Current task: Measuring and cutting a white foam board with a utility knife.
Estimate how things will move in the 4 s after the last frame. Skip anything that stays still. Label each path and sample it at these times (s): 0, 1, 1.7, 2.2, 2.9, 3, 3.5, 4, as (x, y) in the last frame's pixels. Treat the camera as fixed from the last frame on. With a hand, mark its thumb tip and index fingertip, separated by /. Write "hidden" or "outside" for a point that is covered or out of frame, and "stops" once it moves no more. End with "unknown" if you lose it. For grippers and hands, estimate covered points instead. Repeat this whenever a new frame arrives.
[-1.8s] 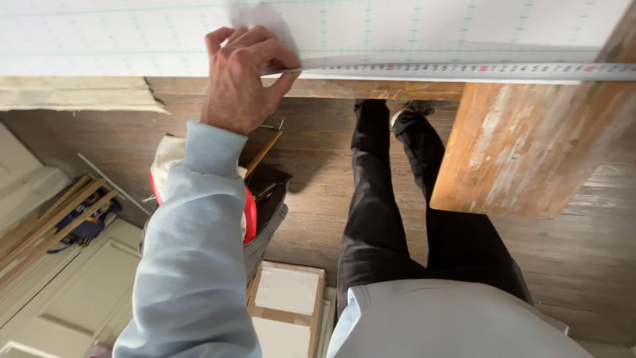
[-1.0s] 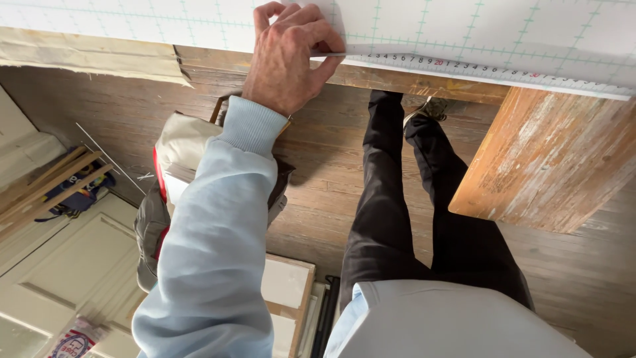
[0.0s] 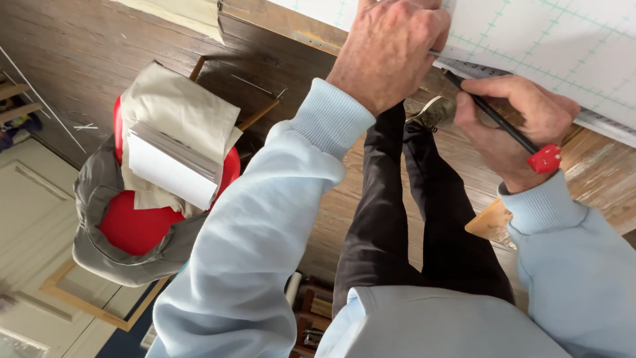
blue tape measure: (482, 71) (470, 75) (475, 78) outside outside outside hidden hidden
black pencil with red topper: (502, 121) (499, 122) (504, 129) outside outside outside hidden hidden
left hand: (429, 50)/(425, 48) (426, 51)/(423, 51) (427, 50)/(422, 53) (438, 44)/(433, 41) outside outside unknown
right hand: (469, 94)/(474, 90) (467, 96)/(473, 92) (465, 103)/(471, 99) outside outside outside unknown

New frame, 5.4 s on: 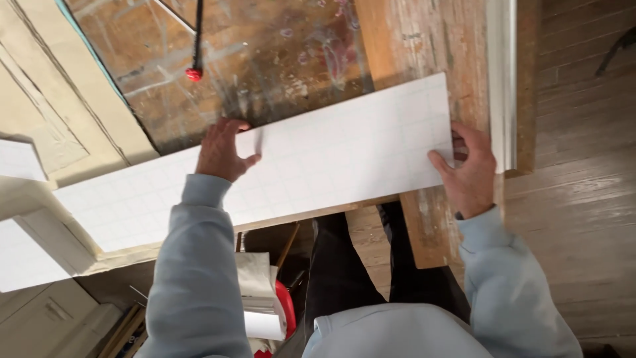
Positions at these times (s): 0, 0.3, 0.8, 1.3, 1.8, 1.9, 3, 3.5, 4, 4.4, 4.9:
stack of long white foam boards: (283, 167) (285, 163) (272, 180) (284, 176) stops
aluminium straightedge ruler: (501, 80) (501, 80) (501, 80) (501, 80) (501, 80) (501, 80) (514, 46) (423, 39) (354, 34) (291, 32) (280, 57)
left hand: (259, 158)/(246, 127) (271, 154)/(265, 115) (390, 134)/(395, 84) (407, 190)/(413, 155) (421, 189)/(424, 155) (420, 188)/(425, 155) (425, 180)/(429, 157) (388, 221)/(378, 200) (351, 238)/(348, 226) (364, 242)/(363, 232) (326, 234)/(324, 225)
right hand: (431, 155)/(449, 124) (438, 154)/(458, 124) (437, 150)/(458, 118) (460, 163)/(477, 136) (445, 205)/(460, 169) (441, 207)/(452, 170) (495, 125)/(529, 97) unknown

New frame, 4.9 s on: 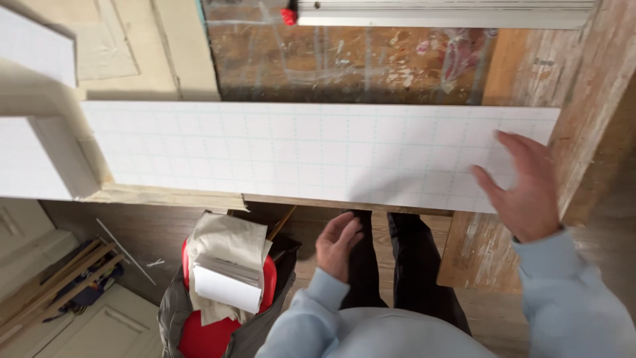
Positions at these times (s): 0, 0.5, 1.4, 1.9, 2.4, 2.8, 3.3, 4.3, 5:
stack of long white foam boards: (318, 152) (315, 152) (310, 181) (305, 199) (294, 206) (261, 222) (265, 219) (276, 196) (278, 193)
left hand: (355, 226)/(353, 216) (376, 213)/(372, 203) (369, 213)/(372, 208) (365, 217)/(370, 207) (371, 223)/(373, 214) (332, 210)/(334, 199) (195, 286)/(142, 298) (223, 246)/(214, 231) (222, 244)/(214, 229)
right hand: (474, 169)/(498, 139) (389, 141)/(394, 106) (390, 188)/(399, 160) (386, 227)/(386, 206) (375, 254)/(373, 229) (343, 249)/(340, 229) (313, 220)/(301, 210) (298, 197)/(302, 197) (305, 190)/(308, 188)

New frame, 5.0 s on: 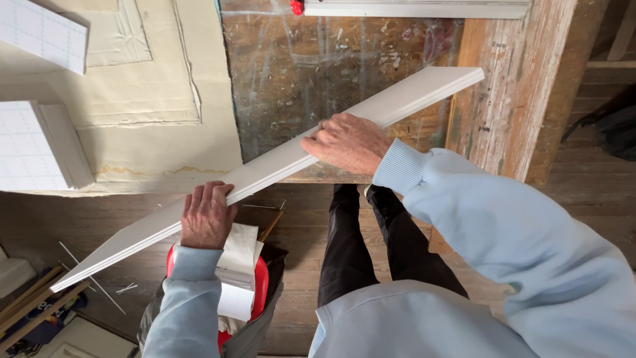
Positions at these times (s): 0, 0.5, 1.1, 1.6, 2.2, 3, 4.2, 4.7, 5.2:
stack of long white foam boards: (283, 164) (271, 166) (292, 145) (307, 144) (349, 134) (289, 132) (318, 107) (269, 155) (268, 149)
small white foam board piece: hidden hidden hidden hidden hidden hidden hidden (411, 43) (425, 70)
left hand: (234, 206)/(229, 186) (231, 203)/(225, 187) (293, 153)/(288, 139) (305, 148)/(302, 138) (303, 155)/(299, 143) (322, 149)/(316, 117) (385, 118)/(392, 88) (378, 119)/(381, 102) (372, 114)/(387, 71)
right hand: (321, 142)/(324, 141) (322, 140)/(321, 138) (312, 130)/(318, 129) (516, 76)/(543, 33) (480, 87)/(504, 35) (420, 86)/(427, 85) unknown

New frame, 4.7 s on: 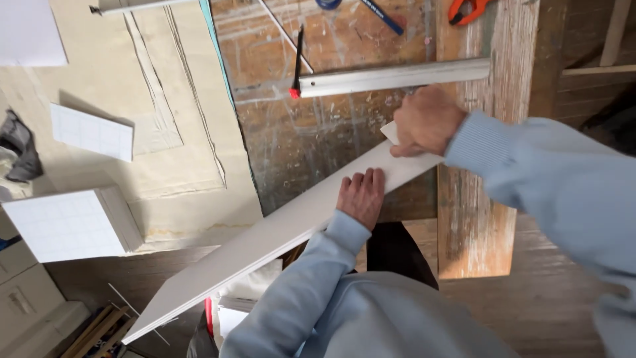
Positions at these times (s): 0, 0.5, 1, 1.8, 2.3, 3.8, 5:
stack of long white foam boards: (288, 229) (287, 223) (302, 210) (305, 205) (323, 199) (348, 202) (348, 203)
small white foam board piece: (391, 132) (406, 149) (406, 138) (407, 135) (405, 137) (415, 143) (412, 143)
left hand: (374, 188)/(375, 175) (370, 183)/(376, 150) (367, 183)/(375, 154) (367, 182)/(373, 168) (395, 172)/(396, 146) (404, 172)/(407, 149) (399, 172)/(403, 148)
right hand: (397, 152)/(423, 134) (406, 132)/(429, 131) (434, 166)/(403, 142) (429, 156)/(400, 144) (424, 152)/(403, 146) (413, 145)/(416, 123) (413, 142)/(417, 128)

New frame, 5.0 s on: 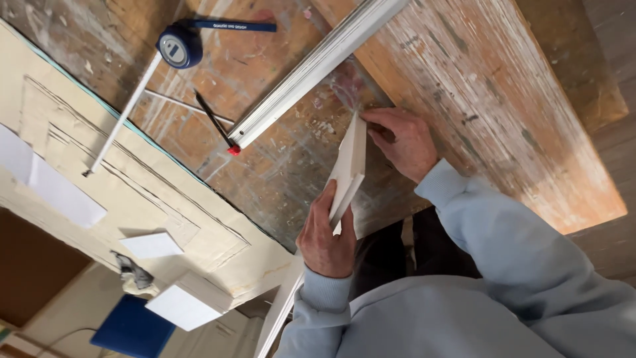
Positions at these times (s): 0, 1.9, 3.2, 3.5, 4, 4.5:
stack of long white foam boards: (296, 271) (271, 253) (272, 266) (272, 267) (261, 278) (258, 272)
small white foam board piece: (345, 162) (327, 153) (334, 155) stops
small white foam board piece: hidden (525, 74) (354, 179) (356, 175) (363, 176) (365, 181)
left hand: (346, 203)/(331, 182) (331, 196)/(314, 171) (336, 194)/(320, 173) (335, 194)/(320, 171) (335, 198)/(321, 172) (331, 200)/(321, 174)
right hand: (370, 132)/(365, 114) (557, 180)/(521, 163) (355, 177)/(333, 126) (362, 155)/(341, 116) (364, 151)/(345, 117) (366, 148)/(344, 116)

